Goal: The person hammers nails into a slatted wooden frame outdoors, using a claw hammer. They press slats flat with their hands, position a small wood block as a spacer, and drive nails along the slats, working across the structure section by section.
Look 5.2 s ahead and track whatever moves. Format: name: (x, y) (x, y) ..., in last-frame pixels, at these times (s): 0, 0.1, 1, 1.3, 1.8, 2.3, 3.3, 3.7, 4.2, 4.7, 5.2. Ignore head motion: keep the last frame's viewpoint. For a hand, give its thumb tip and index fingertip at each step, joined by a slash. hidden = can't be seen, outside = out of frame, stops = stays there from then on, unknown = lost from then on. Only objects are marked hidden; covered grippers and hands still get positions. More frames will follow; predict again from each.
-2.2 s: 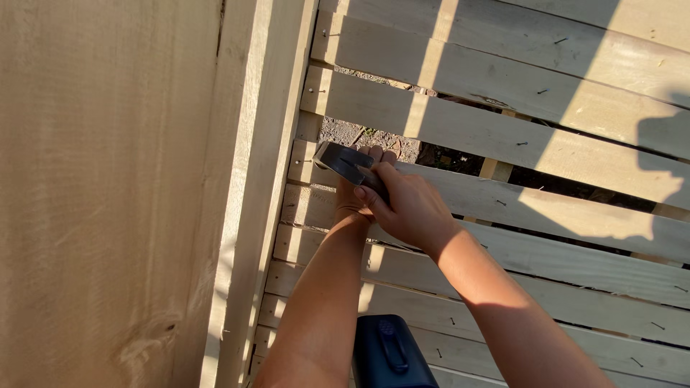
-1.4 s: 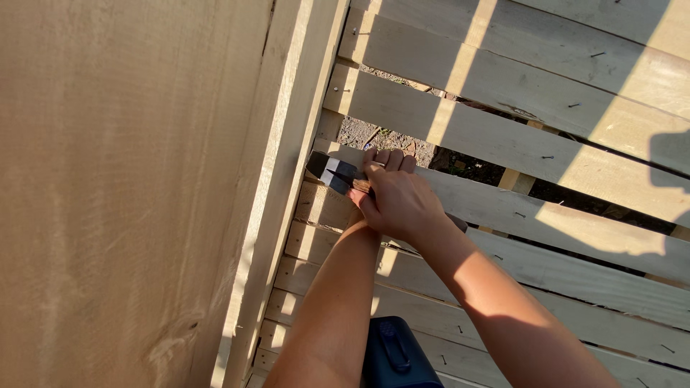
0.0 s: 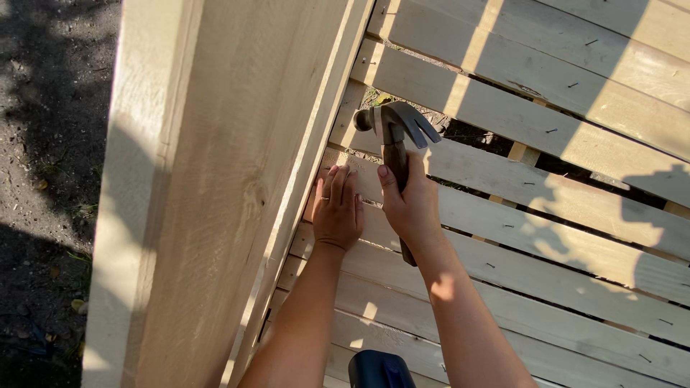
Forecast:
claw hammer: (396, 160) (378, 150) (370, 146) (401, 183) (422, 239) (430, 243) stops
long pale wooden slat: (528, 122) (528, 122) (528, 122) (528, 122) (528, 122) (528, 122) (558, 142) (594, 154) (614, 164) (626, 164) (604, 162)
left hand: (361, 194)/(354, 168) (355, 199)/(347, 175) (352, 202)/(345, 192) (353, 203)/(347, 185) (369, 210)/(374, 182) (412, 156)/(421, 133) (468, 107)/(463, 89) (466, 120)/(469, 81) (474, 121)/(468, 86) (468, 118)/(467, 88) (468, 121)/(465, 92)
right hand: (384, 167)/(395, 162) (365, 165)/(381, 149) (352, 160)/(370, 159) (383, 195)/(401, 191) (452, 209)/(466, 194) (470, 178)/(492, 151) (480, 121)/(509, 91) (476, 123)/(507, 96) (483, 121)/(509, 97) (489, 115)/(506, 101) (487, 118)/(507, 102)

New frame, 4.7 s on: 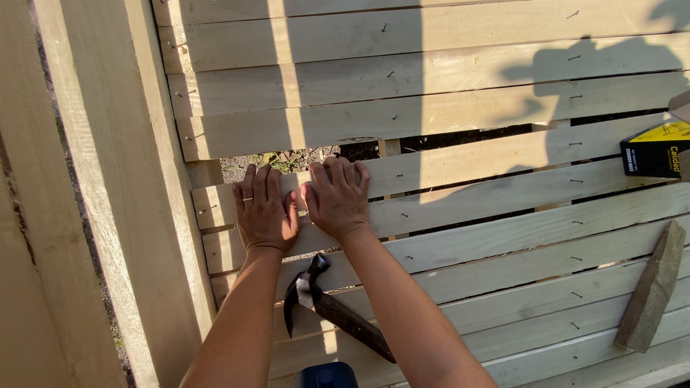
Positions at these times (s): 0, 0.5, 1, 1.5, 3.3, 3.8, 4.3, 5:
claw hammer: (329, 307) (329, 307) (329, 307) (329, 307) (262, 200) (254, 212) (239, 207) (230, 219)
long pale wooden slat: (442, 165) (426, 169) (376, 173) (373, 171) (361, 169) (364, 169) (366, 170) (393, 188)
left hand: (293, 194)/(275, 169) (295, 194)/(277, 170) (290, 191)/(272, 169) (288, 188)/(269, 166) (252, 182)/(262, 163) (283, 185)/(267, 165) (278, 183)/(268, 165) (242, 280)/(219, 260)
right hand: (306, 188)/(313, 168) (307, 188)/(316, 166) (301, 182)/(309, 167) (305, 181)/(311, 167) (246, 218)/(246, 187) (232, 229)/(244, 215) (230, 221)/(244, 209) (204, 248)/(230, 242)

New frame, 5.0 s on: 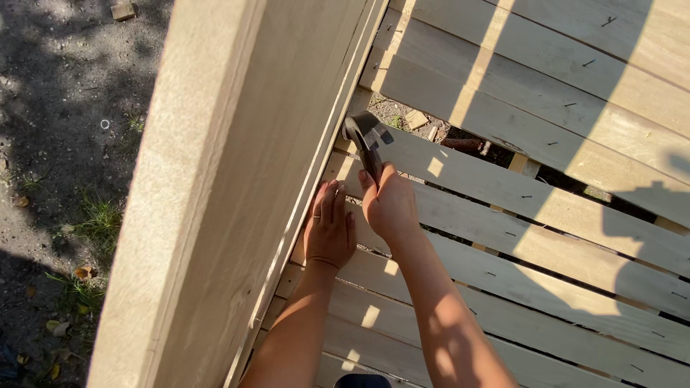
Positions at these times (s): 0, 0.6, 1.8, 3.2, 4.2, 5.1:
claw hammer: (371, 157) hidden (441, 291) stops
long pale wooden slat: (528, 134) (528, 134) (591, 162) (525, 153) (520, 149) (524, 144)
left hand: (351, 214)/(345, 185) (343, 224)/(338, 199) (442, 104)/(448, 74) (440, 110)/(431, 102) (443, 112)/(439, 103) (443, 117)/(434, 106)
right hand: (365, 164)/(381, 172) (391, 171)/(394, 139) (444, 131)/(488, 95) (451, 123)/(469, 118) (449, 128)/(471, 109) (450, 147)/(472, 121)

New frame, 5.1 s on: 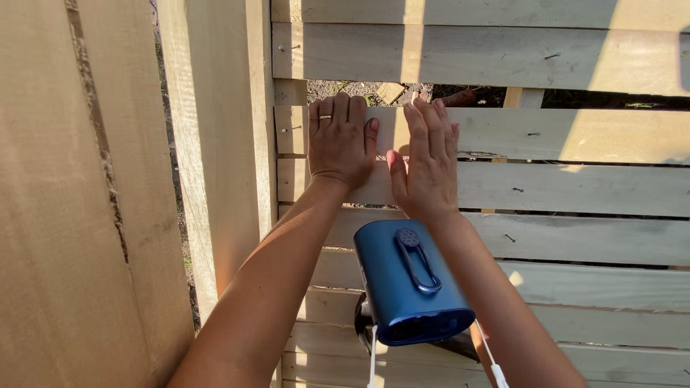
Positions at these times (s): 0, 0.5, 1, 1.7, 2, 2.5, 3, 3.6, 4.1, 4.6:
claw hammer: (448, 345) (442, 289) (415, 158) (319, 141) (334, 118) (333, 149) (306, 140) (385, 171) (403, 255) (413, 270)
long pale wooden slat: (485, 133) (498, 133) (491, 132) (495, 128) (489, 127) outside stops
left hand: (376, 122)/(361, 110) (374, 121)/(360, 109) (372, 121)/(359, 104) (367, 119)/(356, 113) (360, 124)/(351, 107) (324, 199)/(303, 171) (317, 200)/(305, 194) (312, 212)/(292, 199) (338, 360)/(329, 316) outside
right hand: (392, 163)/(407, 125) (422, 282)/(448, 270) (385, 161)/(395, 131) (309, 159)/(333, 145) (316, 134)/(340, 133) (311, 170)/(331, 156) (290, 163)/(313, 149) (366, 211)/(389, 197) (433, 339)/(459, 301) outside

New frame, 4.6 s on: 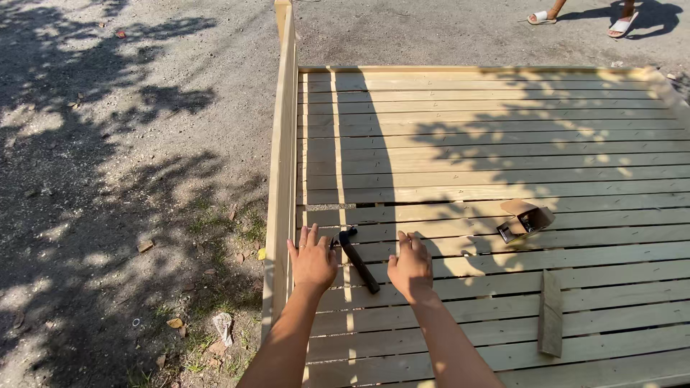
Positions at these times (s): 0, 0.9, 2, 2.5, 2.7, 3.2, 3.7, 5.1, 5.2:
left hand: (331, 255)/(324, 238) (341, 225)/(349, 228) (424, 217)/(402, 215) (371, 218)/(353, 212) (350, 222)/(334, 215) (335, 210)/(326, 200) (339, 203)/(334, 189) (335, 211)/(328, 196) (336, 211)/(328, 196)
right hand: (393, 260)/(401, 236) (497, 245)/(499, 232) (474, 213)/(490, 189) (401, 212)/(413, 189) (385, 214)/(395, 192) (361, 215)/(365, 200) (348, 207)/(356, 191) stops

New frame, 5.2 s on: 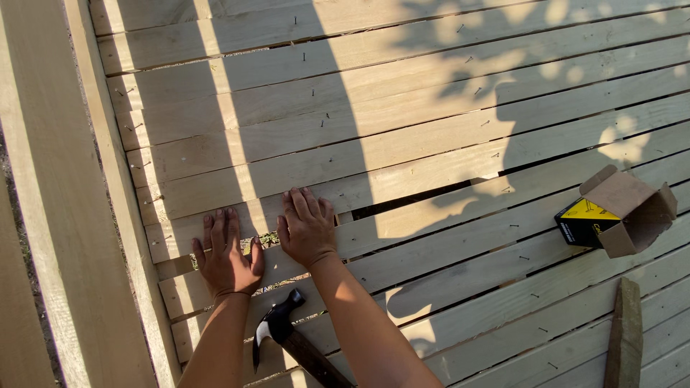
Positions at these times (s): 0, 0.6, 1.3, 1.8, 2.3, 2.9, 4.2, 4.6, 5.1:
tapered wood block: (625, 335) (625, 335) (625, 335) (625, 335) (539, 316) (324, 224) (291, 187) (342, 203) (342, 215)
left hand: (256, 240)/(231, 209) (259, 233)/(235, 201) (259, 233)/(236, 210) (510, 336)/(503, 304) (481, 332)/(495, 297) (338, 239)/(327, 215) (329, 187)/(313, 154) (361, 216)/(350, 187) (352, 231)/(346, 200)
right hand: (282, 219)/(287, 193) (287, 208)/(288, 184) (385, 262)/(398, 232) (585, 350)/(623, 340) (523, 350)/(541, 333) (335, 265)/(337, 232) (316, 199)/(309, 196) (378, 228)/(370, 215) (370, 251)/(363, 235)

